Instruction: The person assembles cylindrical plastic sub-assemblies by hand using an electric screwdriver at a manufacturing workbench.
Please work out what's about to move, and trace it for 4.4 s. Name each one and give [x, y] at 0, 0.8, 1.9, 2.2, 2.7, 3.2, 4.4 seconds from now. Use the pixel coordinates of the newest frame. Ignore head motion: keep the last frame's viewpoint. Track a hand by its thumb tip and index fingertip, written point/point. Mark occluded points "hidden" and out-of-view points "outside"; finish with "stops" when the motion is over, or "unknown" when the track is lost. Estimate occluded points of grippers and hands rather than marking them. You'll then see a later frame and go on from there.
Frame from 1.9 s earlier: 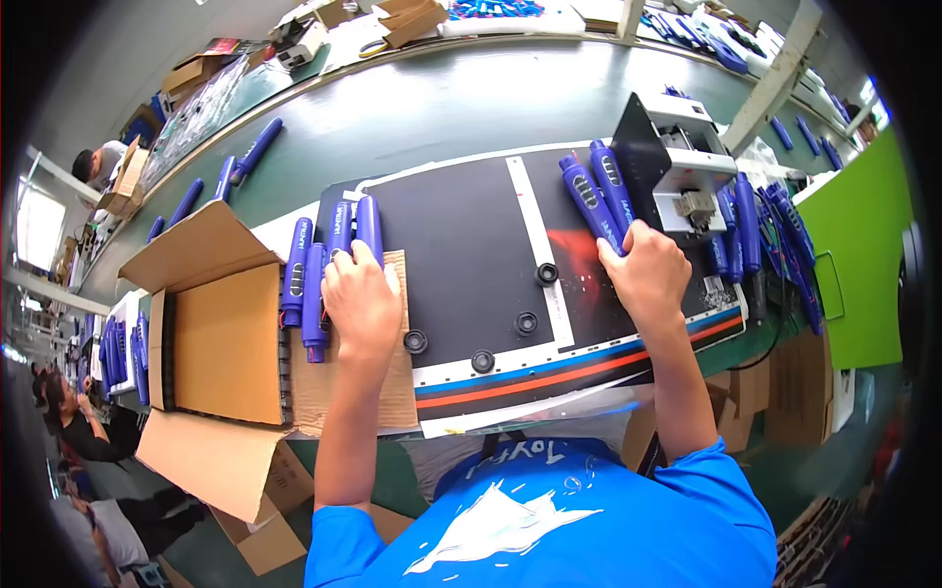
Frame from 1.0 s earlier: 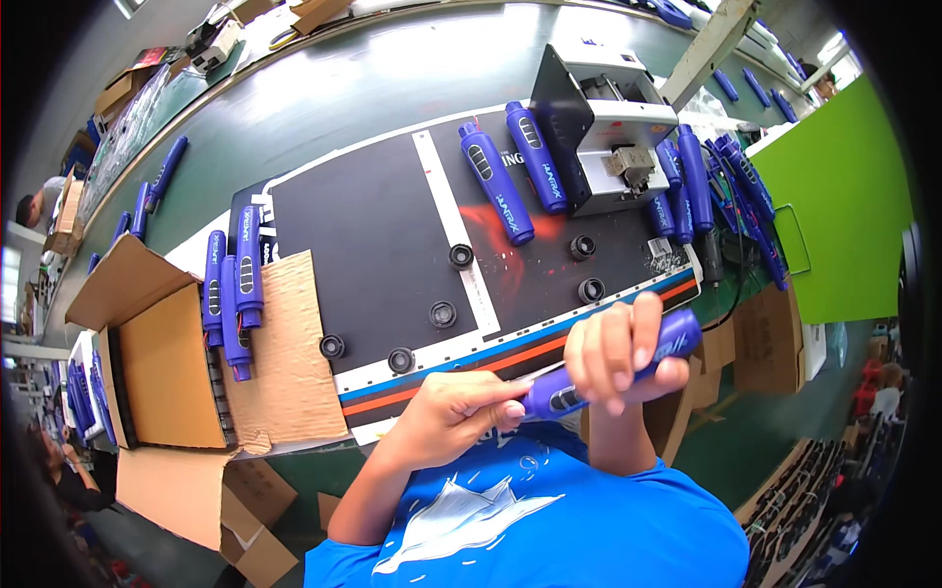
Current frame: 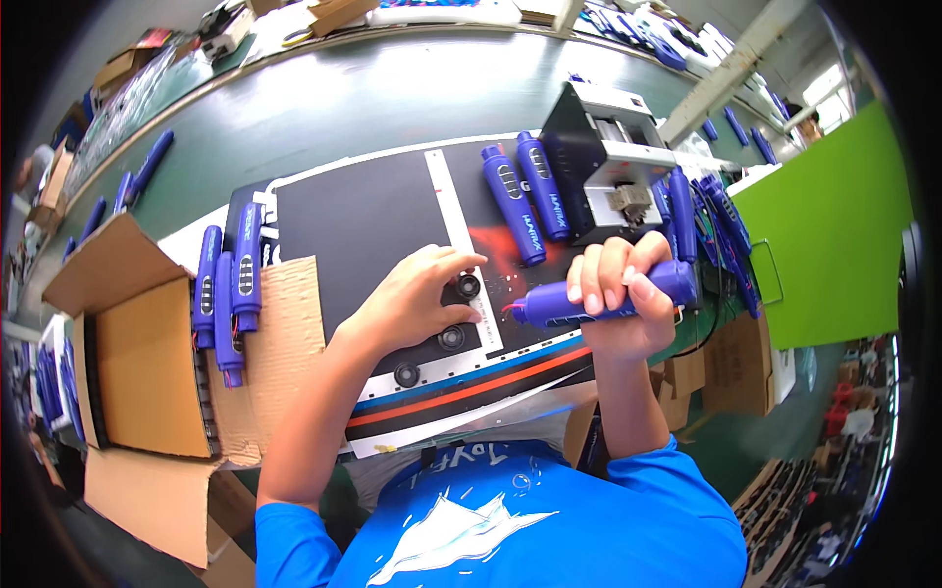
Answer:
blue cylindrical housing: [603, 295] [471, 259] [437, 199] [419, 94] [352, 109] stops
blue cylindrical housing: [247, 266] [247, 266] [247, 266] [247, 266] [247, 266] [247, 266] [625, 376]
black round end cap: [467, 287] hidden [434, 283] [413, 139] [253, 173] stops
black round end cap: [450, 338] [450, 338] [427, 330] [421, 327] [410, 335] [503, 330] [503, 326]
left hand: [475, 311]/[482, 263] [475, 304]/[477, 269] [436, 340]/[429, 304] [434, 339]/[411, 292] [437, 343]/[411, 307] [335, 301]/[308, 277] [542, 446]/[548, 415]
right hand: [634, 283]/[636, 276] [492, 229]/[500, 224] [429, 179]/[440, 167] [394, 89]/[435, 70] [405, 293]/[409, 274] [489, 343]/[502, 316] [647, 367]/[647, 344]

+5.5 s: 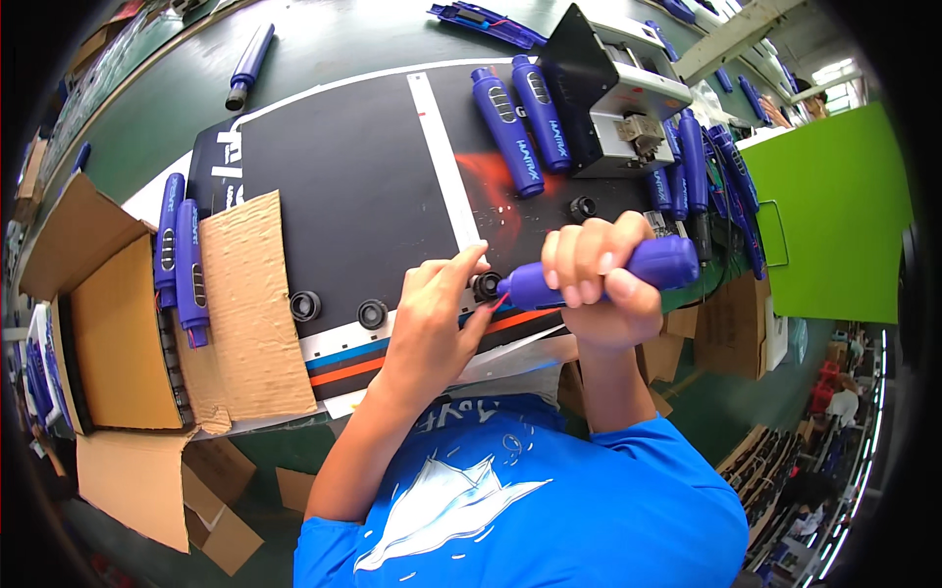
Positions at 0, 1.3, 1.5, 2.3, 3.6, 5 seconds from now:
blue cylindrical housing: [601, 275] [469, 145] [422, 71] [173, 102] stops
blue cylindrical housing: [190, 272] [193, 268] [187, 293] [265, 308] [593, 293] [486, 311]
black round end cap: [487, 287] [445, 266] [392, 170] [178, 133] stops
black round end cap: [372, 313] [372, 313] [372, 313] [372, 313] hidden [446, 314]
left hand: [488, 305]/[484, 248] [211, 303]/[176, 294] [200, 328]/[176, 319] [282, 391]/[262, 341] [407, 325]/[374, 283] [445, 334]/[440, 267]
right hand: [616, 279]/[612, 264] [439, 175]/[423, 195] [380, 100]/[376, 107] [277, 201]/[272, 195] [600, 273]/[614, 237] [467, 339]/[474, 316]

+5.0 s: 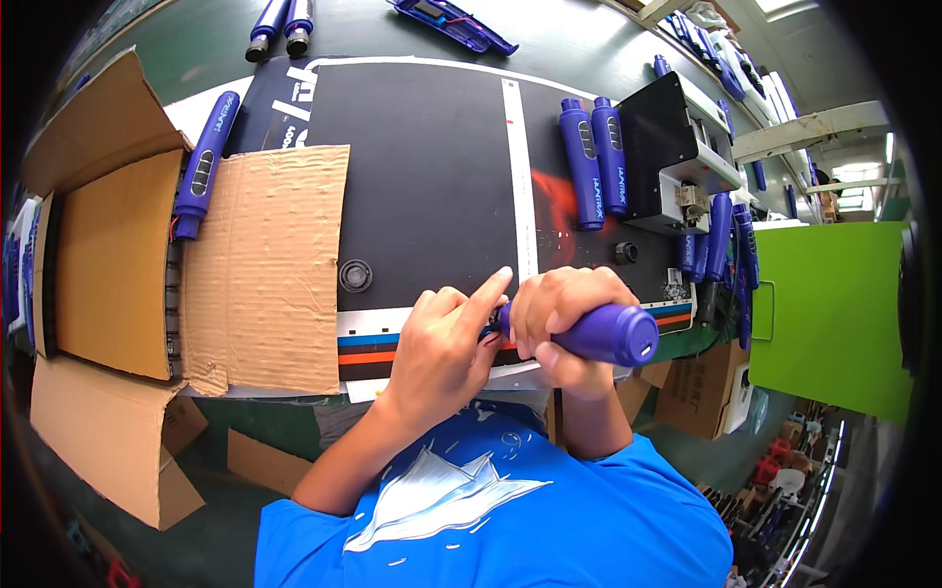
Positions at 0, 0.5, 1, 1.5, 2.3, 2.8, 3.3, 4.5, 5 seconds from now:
blue cylindrical housing: [574, 328] [600, 308] [574, 293] [547, 30] [343, 1] stops
blue cylindrical housing: [205, 163] [205, 163] [205, 163] [205, 163] [205, 163] [205, 163] [205, 163] [604, 381] [604, 387]
black round end cap: [495, 319] [500, 320] [492, 303] [550, 78] [327, 32] stops
black round end cap: [355, 275] [355, 275] [375, 287] [464, 307] [478, 306] stops
bunch of blue wired half-shells: [453, 24] [453, 24] [453, 24] [453, 24] [430, 8] [816, 148] [746, 244] [750, 256] [750, 256]
left hand: [485, 337]/[508, 274] [414, 318]/[400, 254] [382, 305]/[370, 271] [464, 326]/[465, 278] [447, 336]/[443, 295] [434, 342]/[434, 299] [452, 336]/[452, 305] [508, 417]/[544, 374] [486, 376]/[506, 351]
right hand: [541, 349]/[562, 330] [589, 290]/[605, 288] [514, 265]/[537, 261] [526, 21]/[547, 20] [393, 31]/[411, 14] [764, 158]/[785, 151] [732, 262]/[753, 248] [590, 401]/[618, 372] [567, 405]/[598, 392]

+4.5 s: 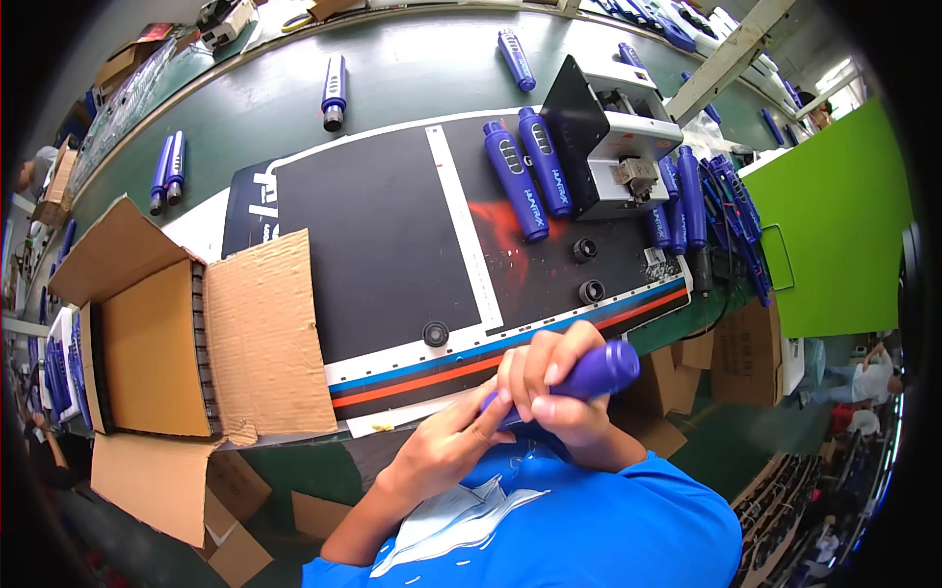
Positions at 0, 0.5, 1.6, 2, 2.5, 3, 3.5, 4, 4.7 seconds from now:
blue cylindrical housing: [562, 382] [549, 388] [428, 330] [509, 303] [484, 293] [389, 170] [252, 122] [208, 144] [208, 144]
blue cylindrical housing: [515, 59] [515, 59] [515, 59] [515, 59] [515, 59] [515, 59] [515, 59] [363, 76] [346, 349]
black round end cap: [436, 334] [436, 334] [430, 361] [427, 377] [325, 258] [274, 190] [249, 152] [194, 190] [194, 190]
black electric screwdriver: [701, 270] [701, 270] [701, 270] [701, 270] [701, 270] [701, 270] [701, 270] [688, 239] [795, 214]
left hand: [498, 433]/[510, 386] [458, 399]/[462, 373] [467, 357]/[410, 287] [481, 384]/[452, 337] [472, 366]/[410, 293] [398, 216]/[370, 191] [308, 107]/[297, 84] [380, 85]/[404, 68] [336, 283]/[391, 263]
right hand: [535, 404]/[555, 372] [508, 411]/[526, 394] [440, 304]/[453, 305] [594, 224]/[586, 244] [435, 288]/[461, 284] [513, 283]/[543, 206] [668, 325]/[673, 320] [678, 251]/[692, 248] [779, 200]/[773, 178]

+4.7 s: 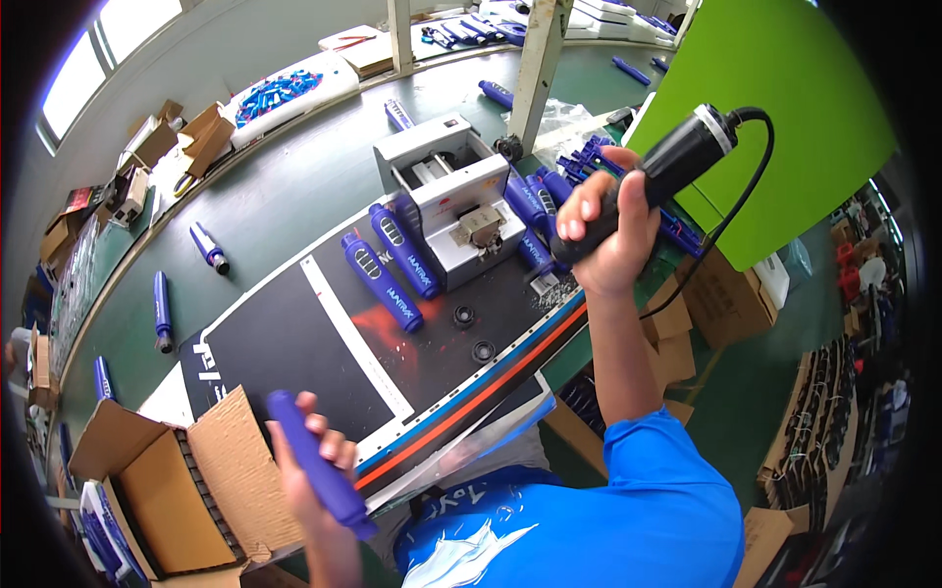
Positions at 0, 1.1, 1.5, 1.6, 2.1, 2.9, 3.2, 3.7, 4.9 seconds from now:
blue cylindrical housing: [319, 463] [348, 485] [343, 449] [342, 431] [324, 437] [307, 440] [307, 439] [310, 434] [197, 453]
black electric screwdriver: [648, 179] [546, 136] [601, 283] [583, 345] [515, 439] [469, 483] [455, 490] [449, 507] [533, 128]
left hand: [269, 426]/[301, 398] [311, 463]/[327, 424] [310, 434]/[335, 406] [307, 417]/[339, 393] [298, 417]/[323, 380] [287, 434]/[299, 395] [290, 431]/[301, 396] [293, 426]/[302, 391] [237, 346]/[229, 325]
right hand: [619, 177]/[612, 151] [492, 147]/[494, 163] [697, 260]/[597, 262] [713, 326]/[600, 316] [674, 449]/[537, 406] [606, 517]/[485, 463] [583, 535]/[472, 473] [547, 566]/[452, 493] [478, 150]/[486, 160]

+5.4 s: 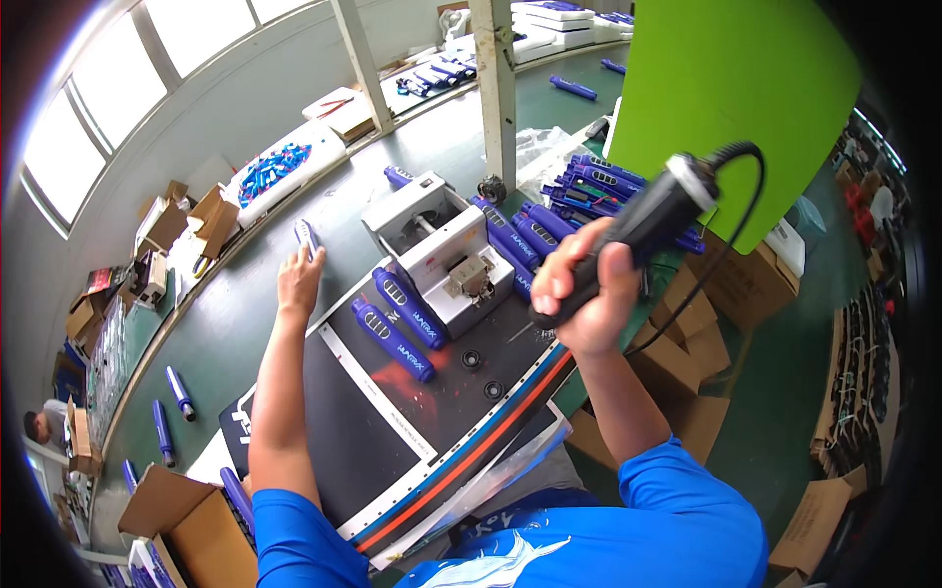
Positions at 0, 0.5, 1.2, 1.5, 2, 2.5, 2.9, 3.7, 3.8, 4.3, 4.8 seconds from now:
blue cylindrical housing: [309, 244] [269, 436] [330, 494] [328, 494] [337, 486] [255, 488] [247, 484] stops
blue cylindrical housing: [391, 340] [391, 340] [391, 340] [391, 340] [391, 340] [391, 340] [391, 340] [366, 396] [319, 421] [342, 464] [333, 470]
black electric screwdriver: [630, 238] [588, 330] [501, 497] [472, 499] [460, 500] [571, 315] [542, 188] [518, 183] [515, 190] [540, 438] [478, 501]
left hand: [308, 273]/[316, 255] [228, 408]/[251, 387] [293, 458]/[321, 431] [292, 458]/[317, 426] [298, 451]/[326, 421] [250, 468]/[212, 447] [310, 420]/[301, 393] [359, 421]/[356, 386] [337, 441]/[312, 405] [310, 459]/[332, 424] [304, 465]/[327, 428]
right hand: [618, 248]/[578, 259] [660, 330]/[567, 328] [584, 534]/[483, 492] [553, 540]/[452, 498] [527, 545]/[440, 499] [623, 314]/[540, 301] [504, 196]/[495, 215] [465, 207]/[474, 218] [472, 212]/[480, 225] [647, 452]/[521, 425] [562, 558]/[454, 495]

